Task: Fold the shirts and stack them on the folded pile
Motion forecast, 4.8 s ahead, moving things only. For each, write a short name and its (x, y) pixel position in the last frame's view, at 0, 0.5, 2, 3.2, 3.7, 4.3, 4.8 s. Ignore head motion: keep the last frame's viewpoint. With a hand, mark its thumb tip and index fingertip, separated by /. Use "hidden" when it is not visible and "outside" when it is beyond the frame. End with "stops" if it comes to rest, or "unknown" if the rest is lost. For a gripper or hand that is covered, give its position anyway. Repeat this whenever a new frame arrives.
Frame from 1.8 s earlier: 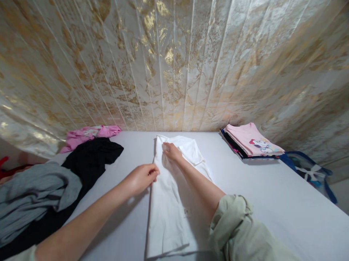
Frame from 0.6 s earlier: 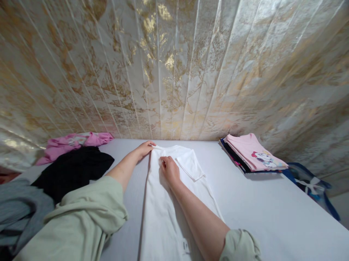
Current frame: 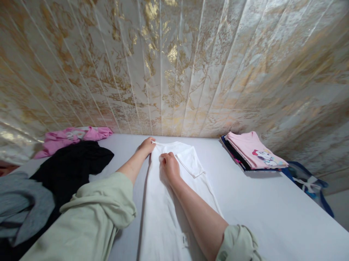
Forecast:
white T-shirt: (173, 190) (172, 195) (174, 205) (179, 206) (180, 198) (180, 200) (171, 202)
left hand: (157, 144)/(155, 140) (158, 173)/(159, 161) (145, 255)/outside (161, 243)/(156, 252) (211, 166)/(199, 164) (200, 166)/(197, 167) (177, 163)/(177, 162)
right hand: (165, 160)/(160, 158) (164, 160)/(160, 158) (178, 244)/(170, 221) (222, 227)/(213, 213) (230, 231)/(227, 225) (229, 234)/(228, 230) (204, 243)/(203, 240)

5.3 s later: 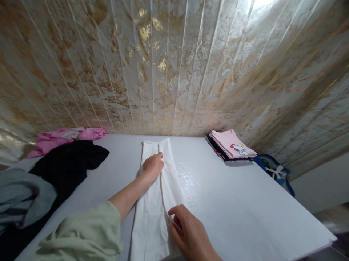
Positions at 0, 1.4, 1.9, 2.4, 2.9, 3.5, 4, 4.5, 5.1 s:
left hand: (160, 162)/(163, 159) (156, 176)/(161, 179) (164, 201)/(163, 208) (160, 215)/(167, 220) (157, 220)/(165, 224) (157, 253)/(157, 247) outside outside/(165, 245) (156, 253)/outside
right hand: (176, 228)/(169, 219) (178, 228)/(173, 217) (176, 230)/(171, 220) (178, 238)/(173, 227) (180, 234)/(176, 229) (167, 255)/(163, 257) outside/(168, 247) (177, 248)/(174, 253) outside

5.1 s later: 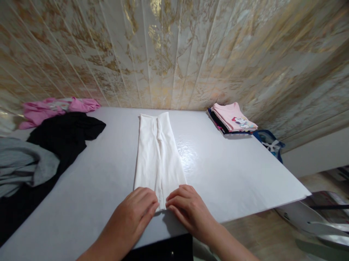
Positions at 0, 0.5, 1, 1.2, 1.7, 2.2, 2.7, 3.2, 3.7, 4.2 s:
left hand: (156, 203)/(157, 208) (163, 171)/(164, 165) (160, 136)/(155, 139) (157, 137)/(157, 137) (160, 139)/(163, 139) (159, 140)/(161, 139) (158, 140)/(159, 139) (153, 130)/(154, 131) (153, 123)/(151, 122) (151, 122)/(151, 123)
right hand: (171, 208)/(167, 212) (177, 184)/(171, 170) (159, 157)/(160, 143) (156, 160)/(158, 145) (156, 160)/(160, 145) (163, 136)/(164, 128) (162, 123)/(163, 118) (155, 125)/(159, 118) (158, 123)/(158, 123) (159, 118)/(159, 119)

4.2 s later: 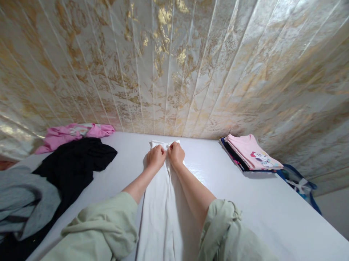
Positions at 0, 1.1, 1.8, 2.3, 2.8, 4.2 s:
white T-shirt: (166, 194) (167, 194) (167, 197) (170, 202) stops
left hand: (163, 152)/(163, 153) (160, 152)/(165, 147) (163, 161)/(166, 154) (170, 187)/(166, 171) (165, 183)/(165, 169) (168, 248)/(175, 222)
right hand: (171, 148)/(171, 148) (171, 149)/(167, 144) (166, 158)/(168, 152) (170, 157)/(168, 154) (167, 178)/(169, 165) (181, 246)/(175, 214)

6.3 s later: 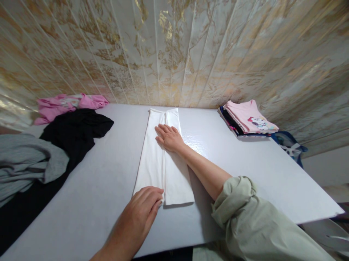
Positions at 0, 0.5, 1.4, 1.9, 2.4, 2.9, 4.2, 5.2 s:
left hand: (160, 202)/(164, 203) (162, 202)/(170, 200) (162, 205)/(167, 204) (164, 195)/(167, 200) (162, 205)/(165, 199) (160, 198)/(158, 203) (157, 203)/(160, 207) (159, 202)/(161, 206)

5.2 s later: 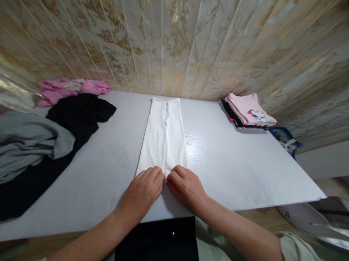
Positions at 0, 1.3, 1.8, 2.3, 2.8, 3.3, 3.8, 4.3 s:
left hand: (160, 180)/(162, 184) (163, 180)/(164, 181) (161, 186)/(165, 187) (163, 195)/(167, 191) (163, 193)/(169, 189) stops
right hand: (171, 180)/(171, 183) (173, 180)/(173, 180) (175, 182)/(171, 183) (173, 186)/(169, 189) (169, 125)/(166, 123) (165, 125)/(164, 124) (164, 127)/(163, 125) (163, 128)/(163, 127)

